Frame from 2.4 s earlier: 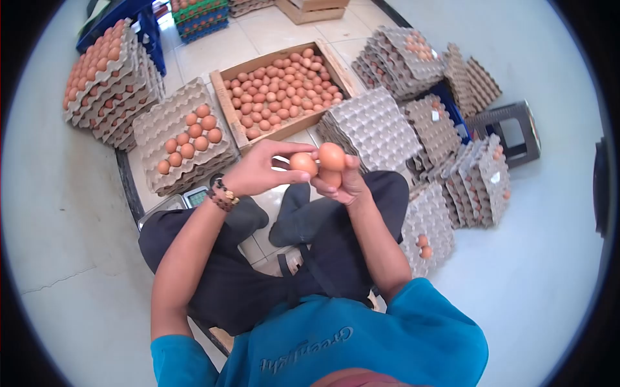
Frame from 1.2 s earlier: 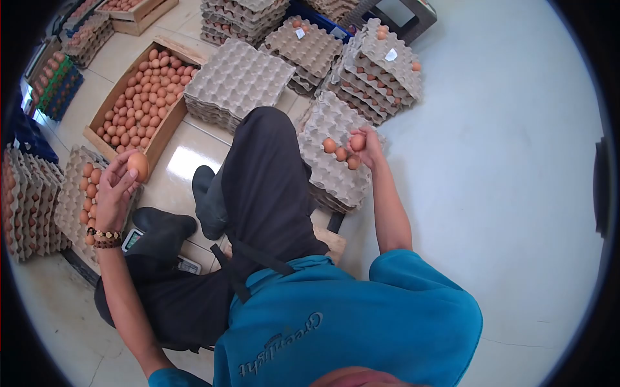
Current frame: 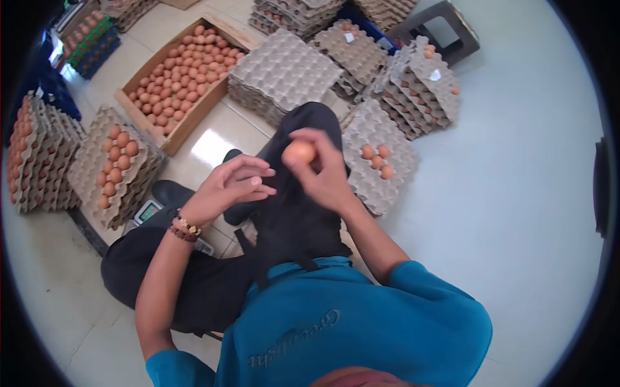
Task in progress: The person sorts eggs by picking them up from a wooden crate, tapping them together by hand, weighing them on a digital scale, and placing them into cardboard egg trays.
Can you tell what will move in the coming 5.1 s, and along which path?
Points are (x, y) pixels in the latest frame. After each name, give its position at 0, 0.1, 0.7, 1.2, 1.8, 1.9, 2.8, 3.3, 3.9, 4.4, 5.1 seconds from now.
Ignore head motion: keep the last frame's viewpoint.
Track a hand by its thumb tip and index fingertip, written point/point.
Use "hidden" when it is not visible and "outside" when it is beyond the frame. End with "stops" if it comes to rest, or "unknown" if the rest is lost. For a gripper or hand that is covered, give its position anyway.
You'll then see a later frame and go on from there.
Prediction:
brown egg: (299, 154) (361, 130) (383, 151) stops
brown egg: hidden hidden hidden hidden hidden hidden (181, 60) (209, 133) (174, 154) (168, 154) (93, 193)
brown egg: hidden hidden hidden hidden hidden hidden (185, 73) (228, 146) (227, 151) (224, 155) (230, 157)
left hand: (259, 180)/(266, 167) (254, 181)/(260, 170) (214, 143)/(220, 141) (220, 161)/(216, 151) (211, 173)/(207, 155) (210, 173)/(206, 155) (204, 157)/(200, 145) (217, 137)/(212, 111) (145, 150)/(178, 130) (158, 150)/(167, 144) (96, 191)/(88, 189)
right hand: (294, 156)/(296, 136) (355, 126)/(359, 115) (383, 119)/(386, 122) (199, 86)/(198, 75) (187, 113)/(187, 101) (184, 113)/(185, 100) (180, 48)/(174, 65) (208, 117)/(205, 141) (234, 131)/(200, 142) (222, 138)/(213, 146) (227, 144)/(220, 148)

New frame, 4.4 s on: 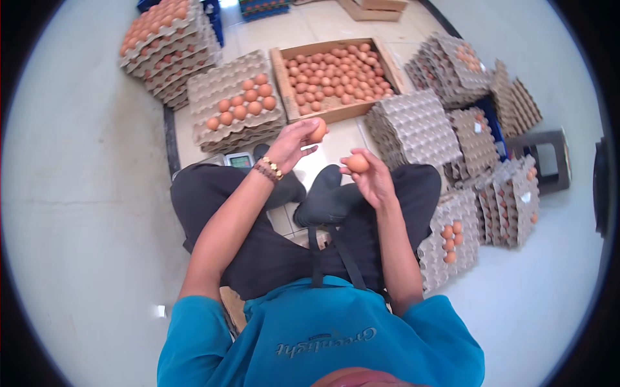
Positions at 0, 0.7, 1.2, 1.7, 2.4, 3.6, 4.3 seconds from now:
brown egg: (316, 130) (209, 110) stops
brown egg: (356, 163) (350, 167) (331, 166) (310, 162) (197, 127) stops
left hand: (313, 121)/(320, 122) (213, 110)/(206, 103) (288, 161)/(286, 137) (315, 170)/(312, 153) (202, 129)/(192, 123) (204, 109)/(193, 101) (200, 110)/(188, 103)
right hand: (367, 150)/(354, 150) (357, 156)/(348, 155) (345, 152)/(325, 152) (345, 154)/(317, 158) (345, 156)/(328, 161) (295, 97)/(309, 93) (294, 101)/(300, 92)

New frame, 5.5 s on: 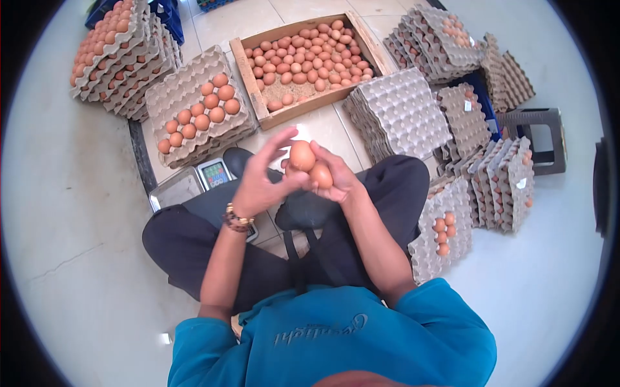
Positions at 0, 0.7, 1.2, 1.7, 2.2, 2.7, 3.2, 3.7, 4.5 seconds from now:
brown egg: (295, 172) (247, 211) (224, 203) (157, 131) stops
brown egg: (302, 156) (289, 219) (287, 220) (284, 208) (292, 205) (365, 218) (461, 245) (454, 244) (454, 244)
brown egg: (321, 175) (314, 243) (308, 246) (299, 227) (308, 223) (385, 248) (473, 252) (471, 252) hidden
left hand: (305, 171)/(296, 130) (230, 207)/(250, 194) (223, 205)/(229, 184) (160, 132)/(153, 126) (175, 158)/(167, 145) (199, 167)/(197, 157) (208, 169)/(207, 160) (210, 171)/(209, 163) (212, 169)/(211, 159)
right hand: (313, 138)/(290, 151) (302, 216)/(282, 206) (296, 223)/(282, 206) (289, 210)/(280, 197) (303, 201)/(290, 190) (381, 219)/(367, 199) (463, 239)/(471, 245) (475, 247)/(471, 241) (461, 149)/(472, 138)

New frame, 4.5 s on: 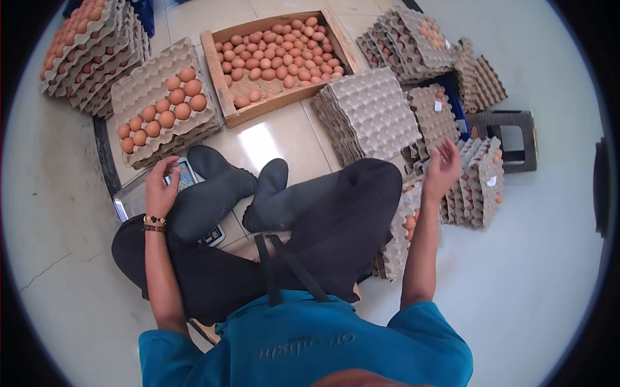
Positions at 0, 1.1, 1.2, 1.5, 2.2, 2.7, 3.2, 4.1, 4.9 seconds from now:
brown egg: hidden hidden hidden hidden hidden (266, 98) (243, 205) (265, 214) (414, 238)
brown egg: hidden hidden hidden hidden hidden (289, 74) (302, 198) (317, 214) (305, 205)
brown egg: hidden hidden hidden hidden hidden (287, 96) (302, 221) (323, 237) (306, 226)
left hand: (177, 170)/(176, 158) (179, 158)/(177, 148) (179, 158)/(177, 147) (179, 157)/(178, 146) (179, 158)/(178, 147) (230, 138)/(222, 111) (249, 215)/(248, 192) (255, 215)/(277, 202) (418, 248)/(429, 237)
right hand: (434, 149)/(446, 139) (300, 91)/(301, 68) (299, 91)/(301, 69) (297, 90)/(300, 69) (296, 66)/(303, 64) (289, 85)/(275, 84) (285, 212)/(282, 199) (334, 206)/(312, 198) (312, 197)/(301, 199)

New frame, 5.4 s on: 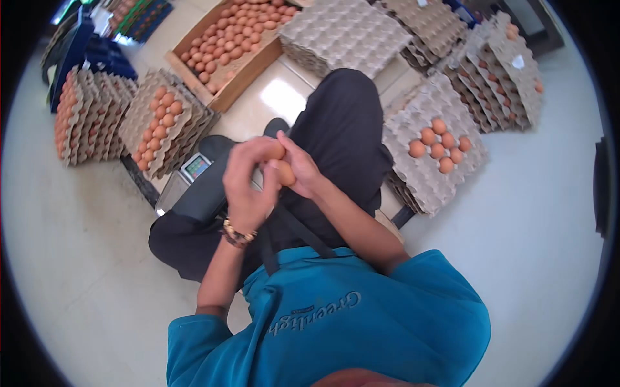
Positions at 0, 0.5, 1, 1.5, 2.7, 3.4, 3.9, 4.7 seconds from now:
brown egg: (275, 151) (244, 170) (220, 173) (211, 174) (137, 127) stops
brown egg: (284, 173) (269, 186) (243, 171) (276, 151) (138, 114) (148, 116) stops
left hand: (271, 162)/(272, 144) (236, 179)/(236, 162) (199, 183)/(211, 161) (196, 184)/(200, 167) (136, 132)/(127, 126) (135, 135)/(133, 126) (133, 132)/(124, 122) (163, 134)/(156, 120)
right hand: (283, 128)/(261, 150) (261, 156)/(244, 177) (234, 188)/(229, 166) (263, 152)/(260, 138) (136, 122)/(130, 113) (180, 73)/(179, 70) (233, 51)/(234, 37) (205, 35)/(213, 17)

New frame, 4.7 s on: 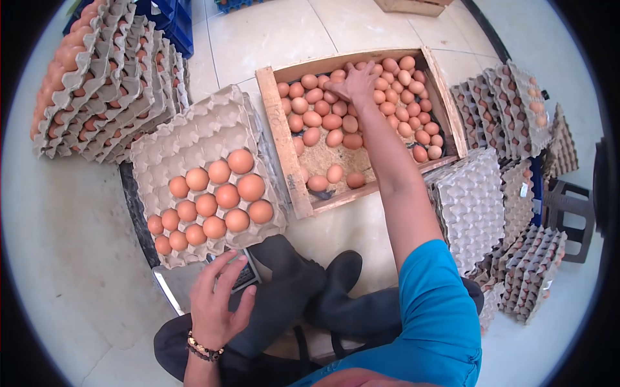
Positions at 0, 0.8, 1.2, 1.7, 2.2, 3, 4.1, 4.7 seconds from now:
brown egg: hidden hidden hidden (364, 79) (302, 323) (159, 260) hidden hidden
brown egg: hidden hidden hidden hidden (316, 296) (484, 347) (466, 356) (461, 354)
brown egg: hidden hidden hidden hidden (332, 337) (473, 367) (457, 368) (450, 364)
left hand: (248, 288)/(241, 261) (254, 296)/(252, 273) (262, 294)/(261, 270) (267, 294)/(268, 274) (285, 346)/(262, 297) (167, 270)/(155, 245) (162, 256)/(151, 240) (178, 263)/(170, 249)
right hand: (330, 83)/(351, 64) (342, 83)/(357, 69) (351, 80)/(367, 68) (357, 83)/(361, 70) (305, 335)/(286, 314) (491, 356)/(496, 336) (470, 361)/(470, 350) (463, 355)/(466, 350)

